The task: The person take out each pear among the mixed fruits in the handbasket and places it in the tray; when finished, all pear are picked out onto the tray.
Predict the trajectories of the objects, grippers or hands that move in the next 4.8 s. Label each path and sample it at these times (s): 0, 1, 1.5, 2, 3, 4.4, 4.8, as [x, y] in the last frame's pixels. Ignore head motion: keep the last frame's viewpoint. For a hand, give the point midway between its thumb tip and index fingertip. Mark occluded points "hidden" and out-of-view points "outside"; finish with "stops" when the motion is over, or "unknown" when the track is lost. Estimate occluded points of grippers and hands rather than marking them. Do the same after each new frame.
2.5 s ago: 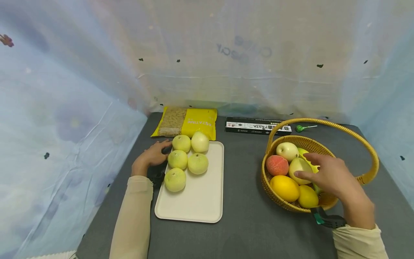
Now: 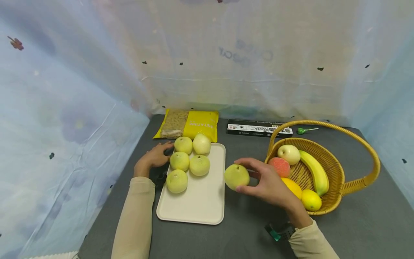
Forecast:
yellow-green pear: [237, 177] [201, 182] stops
pale yellow-green pear: [289, 155] [289, 155] [289, 155] [289, 155] [289, 154] [300, 174] [302, 167]
right hand: [233, 177] [197, 183] [195, 183] [223, 175] [283, 150] [295, 173] [297, 167]

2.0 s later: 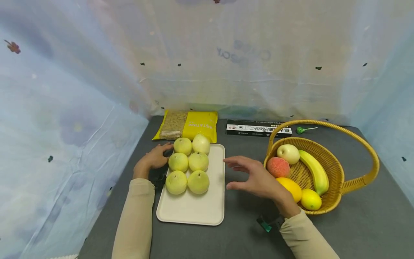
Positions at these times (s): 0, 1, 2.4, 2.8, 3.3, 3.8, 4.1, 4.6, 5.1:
pale yellow-green pear: [288, 154] [288, 154] [300, 174] [302, 166] [274, 173] [227, 190] [202, 205] [185, 208] [185, 203]
right hand: [223, 176] [283, 149] [295, 173] [297, 166] [268, 173] [223, 191] [197, 206] [179, 210] [183, 207]

